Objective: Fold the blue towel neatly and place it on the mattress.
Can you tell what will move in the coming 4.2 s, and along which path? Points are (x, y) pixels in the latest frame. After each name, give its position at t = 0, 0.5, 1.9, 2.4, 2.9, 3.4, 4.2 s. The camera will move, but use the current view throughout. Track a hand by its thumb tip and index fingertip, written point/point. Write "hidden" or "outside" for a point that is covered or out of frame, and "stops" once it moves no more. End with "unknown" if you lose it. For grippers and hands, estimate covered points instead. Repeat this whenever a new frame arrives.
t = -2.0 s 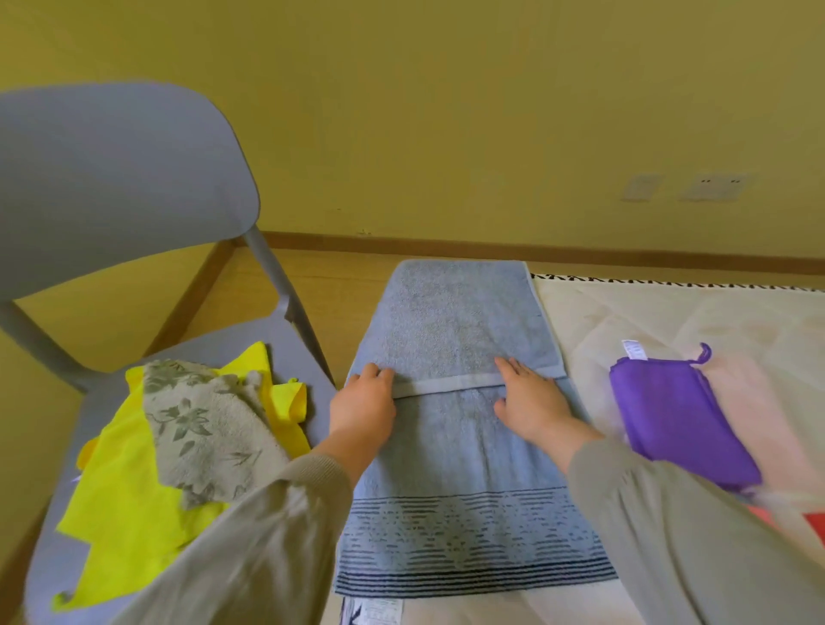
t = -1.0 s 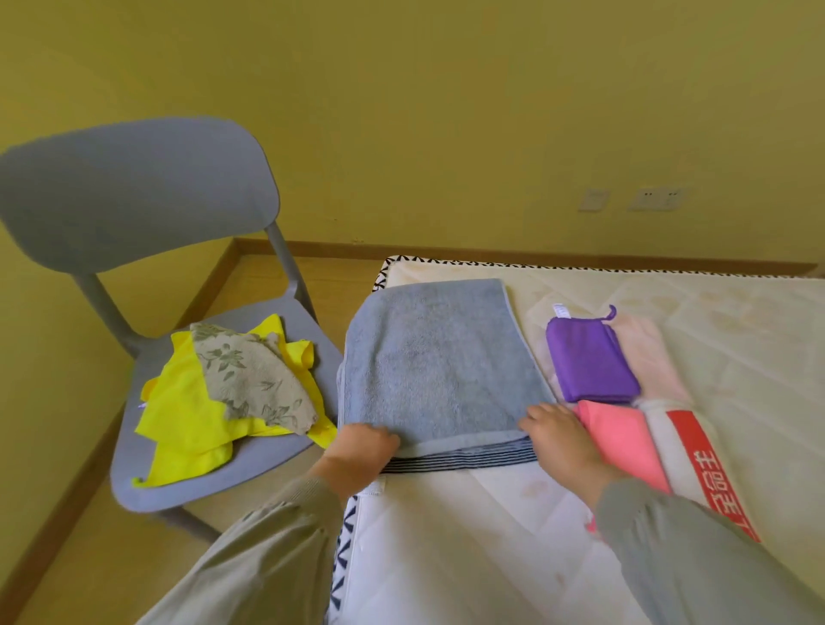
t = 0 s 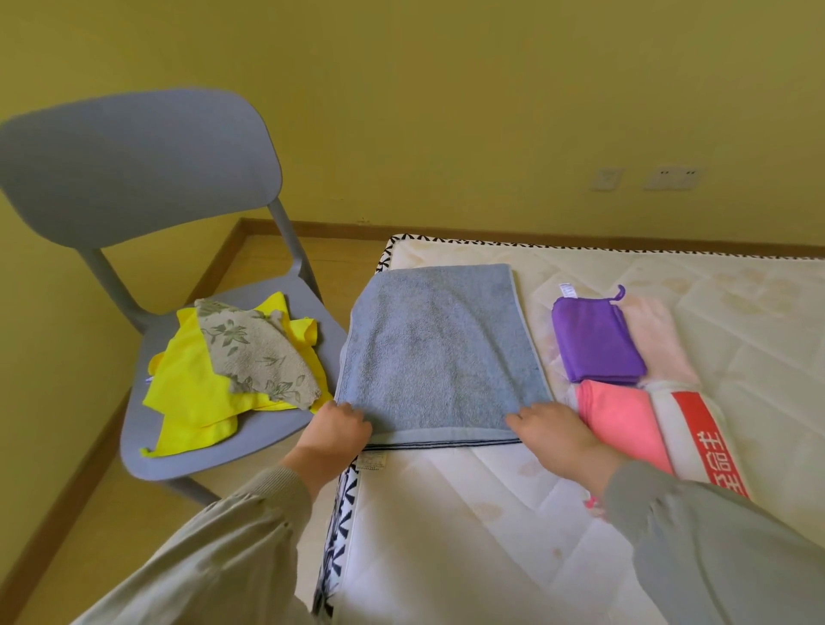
left hand: (345, 423)/(355, 424) (422, 407)/(421, 375) (352, 320)/(347, 317) (360, 304)/(365, 287) (362, 292)/(355, 292) (392, 305)/(394, 277) (431, 344)/(421, 310)
right hand: (540, 428)/(516, 421) (486, 406)/(493, 378) (443, 351)/(458, 349) (444, 353)/(458, 348) (444, 352)/(458, 349) (445, 353)/(457, 347) (498, 276)/(510, 280)

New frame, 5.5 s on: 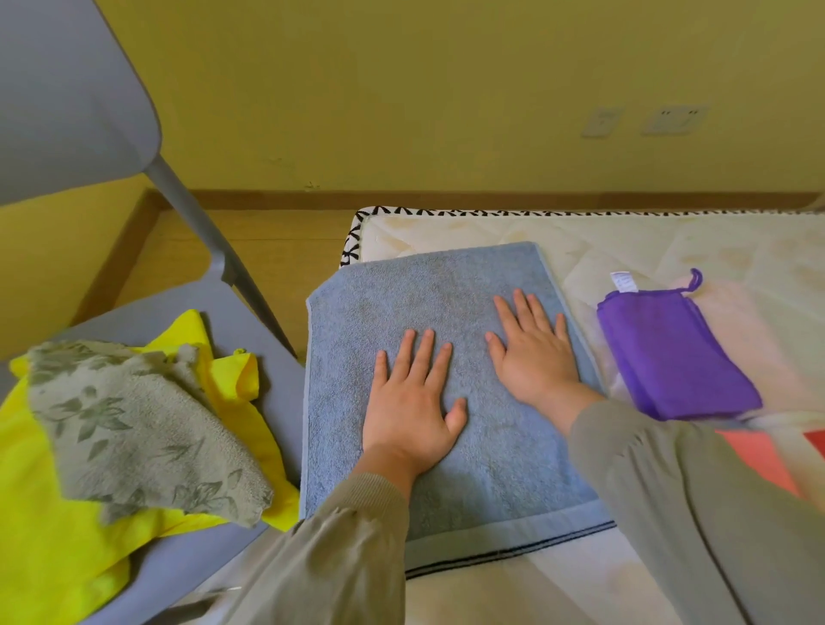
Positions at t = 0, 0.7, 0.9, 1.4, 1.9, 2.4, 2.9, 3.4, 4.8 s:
blue towel: (458, 393) (463, 395) (457, 398) (483, 392) hidden hidden hidden hidden hidden
left hand: (464, 394)/(446, 335) (459, 388)/(443, 332) (461, 399)/(443, 343) (430, 220)/(390, 121) unknown
right hand: (491, 331)/(500, 293) (546, 329)/(550, 336) (544, 323)/(552, 331) (508, 104)/(474, 87) unknown

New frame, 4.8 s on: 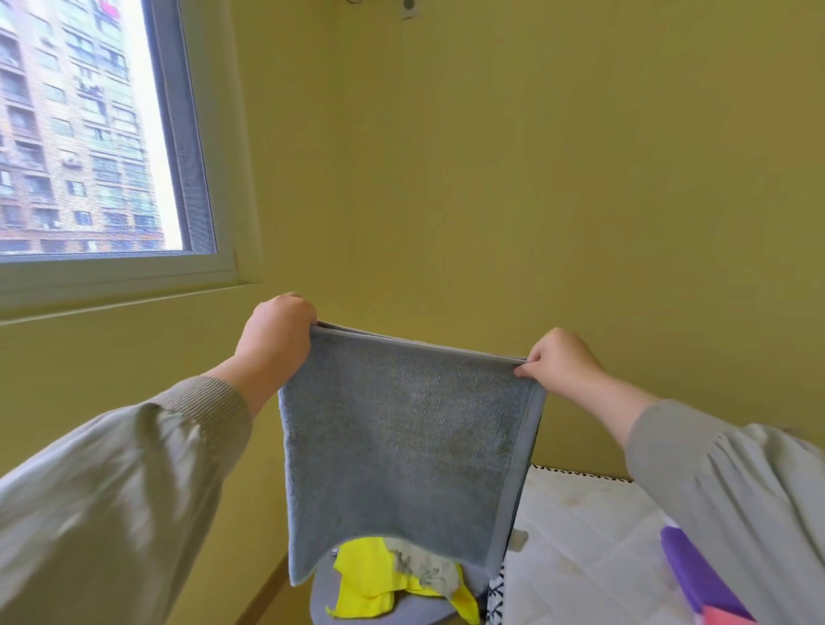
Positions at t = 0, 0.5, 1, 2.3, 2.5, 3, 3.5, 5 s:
blue towel: (406, 448) (400, 474) (416, 477) (470, 471) (499, 501) (545, 555) (543, 583) (552, 615)
left hand: (287, 323)/(306, 326) (262, 343)/(279, 347) (281, 361)/(274, 371) (343, 372)/(347, 381) (377, 381)/(377, 392) (449, 457)/(451, 464) (447, 496)/(453, 500) (511, 603)/(512, 573)
right hand: (515, 372)/(541, 378) (521, 377)/(524, 374) (540, 374)/(532, 374) (581, 373)/(590, 379) (607, 384)/(621, 393) (629, 476)/(634, 483) (618, 512)/(613, 520) (594, 614)/(592, 585)

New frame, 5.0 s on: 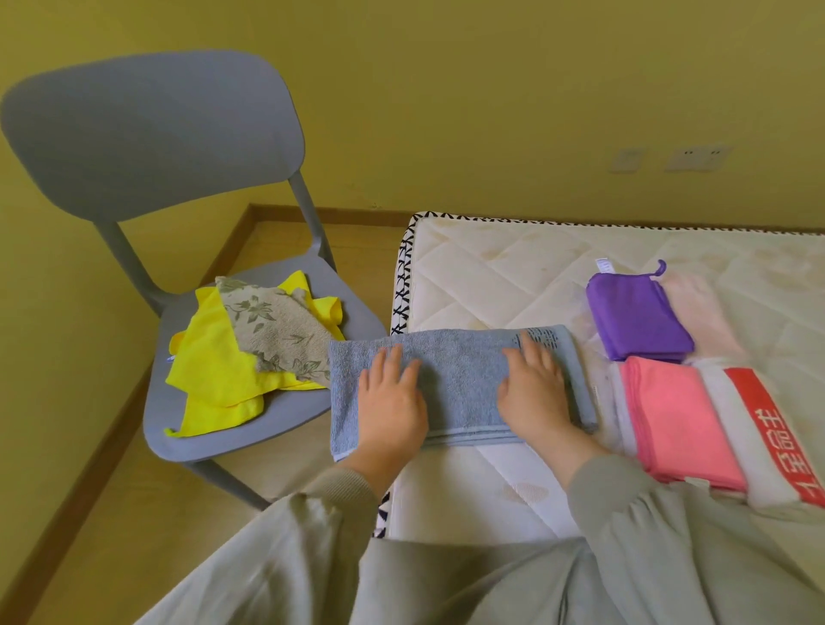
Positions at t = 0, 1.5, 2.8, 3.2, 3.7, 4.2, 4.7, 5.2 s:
blue towel: (458, 387) (453, 391) (459, 387) (462, 390) (465, 389) (440, 368) (391, 352) (456, 355)
left hand: (410, 386)/(413, 352) (339, 348)/(331, 329) (352, 339)/(348, 350) (371, 388)/(367, 395) (359, 380)/(359, 386) (370, 330)/(394, 305) (350, 211)/(349, 143) (166, 79)/outside
right hand: (505, 378)/(507, 347) (444, 382)/(457, 348) (464, 377)/(476, 345) (420, 367)/(422, 331) (499, 358)/(515, 331) (460, 322)/(457, 278) (452, 216)/(432, 177) (466, 42)/outside

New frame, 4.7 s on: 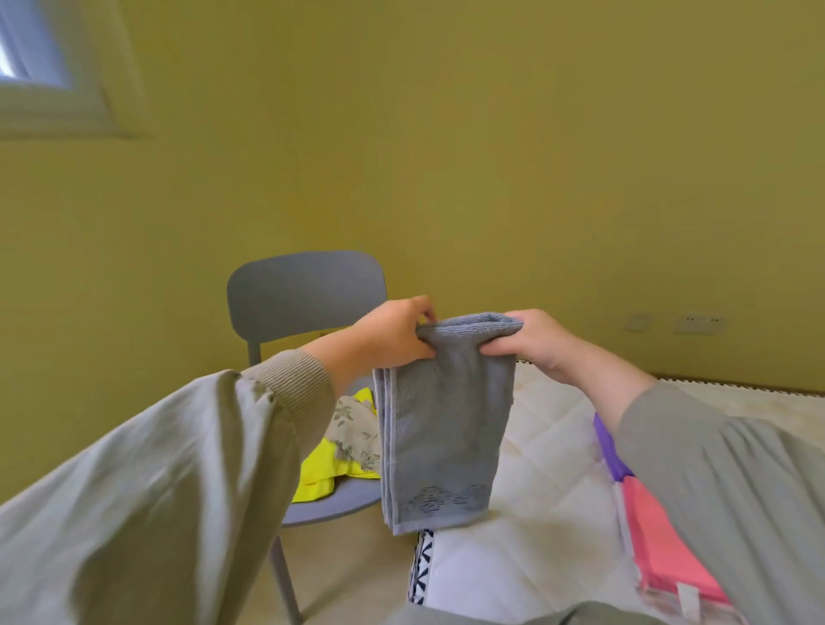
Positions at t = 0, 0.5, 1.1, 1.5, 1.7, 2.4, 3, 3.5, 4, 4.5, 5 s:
blue towel: (445, 425) (479, 414) (462, 425) (444, 427) (429, 426) (427, 440) (455, 427) (492, 419) (505, 451) (494, 461) (496, 479)
left hand: (431, 349)/(432, 318) (384, 304)/(401, 285) (414, 306)/(405, 306) (403, 295)/(403, 291) (400, 298)/(400, 295) (384, 315)/(372, 316) (400, 307)/(397, 289) (438, 288)/(429, 308) (474, 341)/(458, 344) (454, 373)/(454, 373) (464, 407)/(456, 403)
right hand: (480, 355)/(471, 336) (484, 299)/(486, 283) (500, 308)/(505, 276) (514, 317)/(479, 316) (503, 328)/(520, 333) (520, 351)/(560, 332) (524, 309)/(513, 284) (557, 292)/(552, 299) (552, 346)/(565, 356) (526, 383)/(521, 386) (524, 410)/(528, 409)

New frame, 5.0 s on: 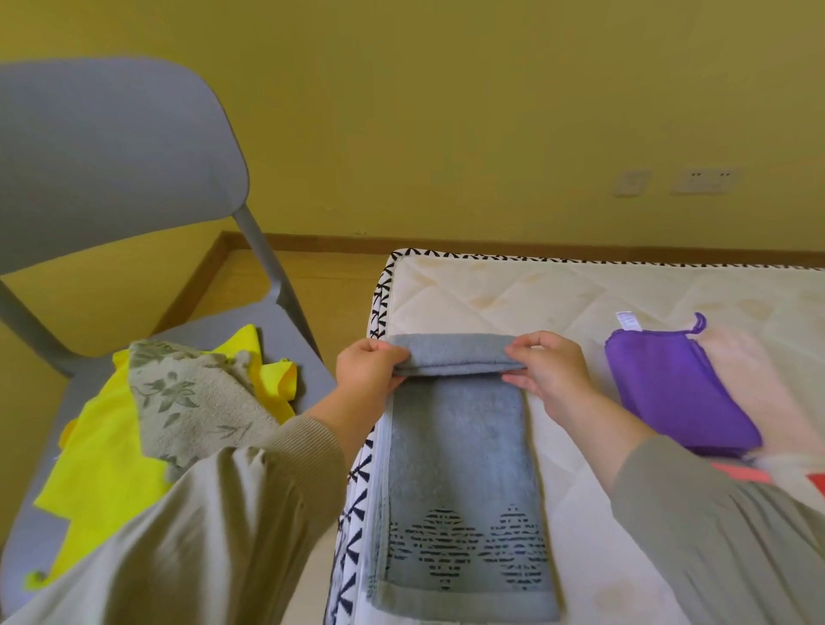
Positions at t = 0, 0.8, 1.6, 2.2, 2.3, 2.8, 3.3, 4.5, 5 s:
blue towel: (462, 470) (459, 472) (460, 473) (460, 501) (461, 499) (464, 504) (469, 478) (457, 520) (465, 520)
left hand: (405, 354)/(391, 353) (405, 367)/(393, 329) (391, 382)/(400, 355) (371, 454)/(404, 428) (377, 471)/(403, 438) (408, 472)/(397, 446) (402, 440)/(406, 417) (434, 518)/(428, 462) (427, 522)/(426, 450)
right hand: (504, 348)/(510, 347) (498, 368)/(492, 341) (511, 388)/(508, 368) (534, 477)/(516, 449) (520, 478)/(515, 455) (505, 467)/(520, 426) (521, 454)/(524, 418) (477, 504)/(477, 455) (507, 537)/(508, 481)

